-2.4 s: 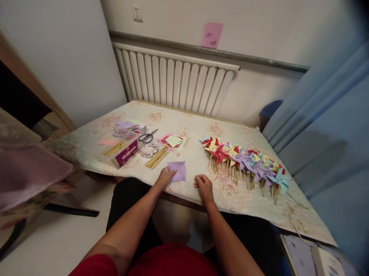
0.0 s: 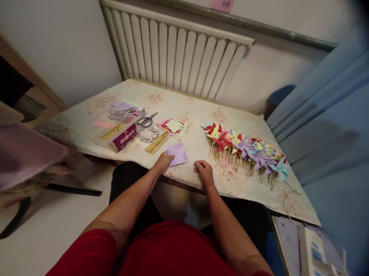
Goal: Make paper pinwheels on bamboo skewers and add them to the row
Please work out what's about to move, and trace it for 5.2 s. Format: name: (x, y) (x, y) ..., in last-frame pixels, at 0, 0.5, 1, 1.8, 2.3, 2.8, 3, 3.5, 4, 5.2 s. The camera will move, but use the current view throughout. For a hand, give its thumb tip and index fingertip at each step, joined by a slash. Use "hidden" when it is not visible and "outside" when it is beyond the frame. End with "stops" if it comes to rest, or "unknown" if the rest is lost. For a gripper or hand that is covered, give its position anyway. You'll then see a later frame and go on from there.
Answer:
purple pinwheel paper square: (177, 154) (194, 163) (194, 163) stops
left hand: (177, 156)/(176, 152) (191, 163)/(192, 160) (193, 163)/(194, 160) (188, 166)/(191, 163) (192, 162)/(191, 163) (193, 160)/(191, 161) (191, 157)/(190, 159) (194, 159)/(191, 160) (194, 161)/(193, 162) (194, 160)/(193, 163)

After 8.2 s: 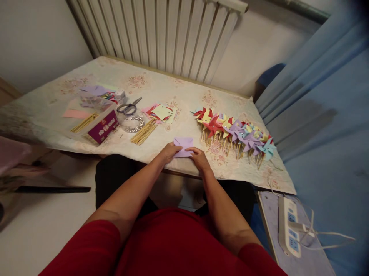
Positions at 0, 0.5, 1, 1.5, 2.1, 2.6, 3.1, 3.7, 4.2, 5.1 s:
left hand: (183, 149)/(184, 145) (185, 150)/(186, 146) (185, 149)/(187, 146) (184, 150)/(186, 146) (185, 150)/(185, 146) (185, 150)/(186, 146) (183, 156)/(186, 153) (182, 156)/(185, 155) (186, 149)/(183, 150) (187, 150)/(187, 148)
right hand: (189, 154)/(186, 151) (189, 151)/(188, 153) (188, 151)/(189, 153) (187, 150)/(188, 153) (187, 150)/(188, 153) (195, 145)/(196, 145) (194, 146)/(192, 147) (185, 154)/(184, 153) (186, 153)/(184, 151) (188, 148)/(188, 147)

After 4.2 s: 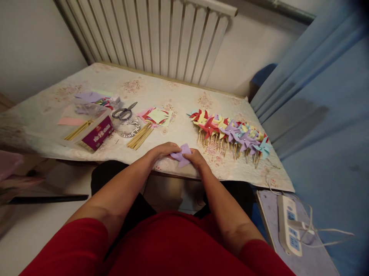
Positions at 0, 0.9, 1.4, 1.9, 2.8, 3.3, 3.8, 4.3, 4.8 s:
purple pinwheel paper square: (183, 156) (183, 152) (180, 149) (177, 147) (174, 146) stops
left hand: (183, 152)/(180, 153) (184, 153)/(184, 151) (180, 151)/(180, 148) (175, 147)/(174, 148) stops
right hand: (183, 155)/(181, 154) (185, 151)/(185, 149) (185, 151)/(185, 150) (183, 152)/(187, 152) (178, 153)/(174, 151) (175, 148)/(177, 151) stops

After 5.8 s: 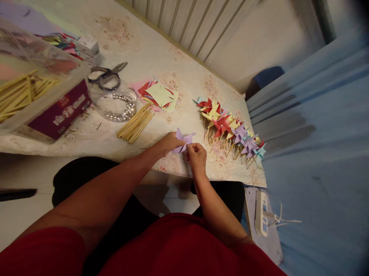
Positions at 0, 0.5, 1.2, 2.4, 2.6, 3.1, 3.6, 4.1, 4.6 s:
purple pinwheel paper square: (183, 141) (183, 140) (184, 141) (184, 141) (184, 141) (185, 142) (185, 142) (188, 147) (185, 152)
left hand: (186, 147)/(184, 144) (185, 145)/(183, 144) (185, 145)/(182, 144) (185, 145)/(184, 145) (186, 146)/(183, 144) (186, 146)/(184, 145) (187, 147)/(187, 146) (187, 149)/(186, 148) (186, 154)/(187, 153)
right hand: (189, 145)/(189, 150) (188, 145)/(189, 149) (189, 145)/(189, 150) (189, 145)/(189, 150) (188, 145)/(189, 150) (189, 145)/(189, 150) (188, 145)/(191, 151) (207, 138)/(207, 138) (186, 152)/(192, 154)

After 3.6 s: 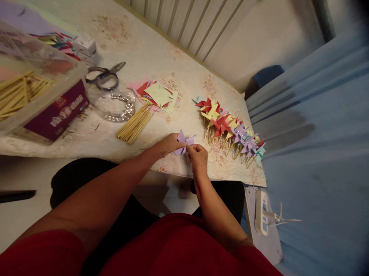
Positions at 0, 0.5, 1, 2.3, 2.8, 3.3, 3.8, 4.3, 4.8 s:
purple pinwheel paper square: (184, 142) (187, 147) (184, 152) (184, 141) stops
left hand: (187, 147)/(186, 146) (186, 149)/(186, 148) (185, 154)/(187, 153) (185, 141)/(187, 140) (183, 139)/(184, 139) (183, 141)/(182, 142) stops
right hand: (188, 145)/(190, 151) (207, 138)/(206, 137) (186, 152)/(192, 154) (187, 141)/(188, 142) (190, 148)/(187, 142) (187, 146)/(185, 149) (187, 144)/(187, 148) stops

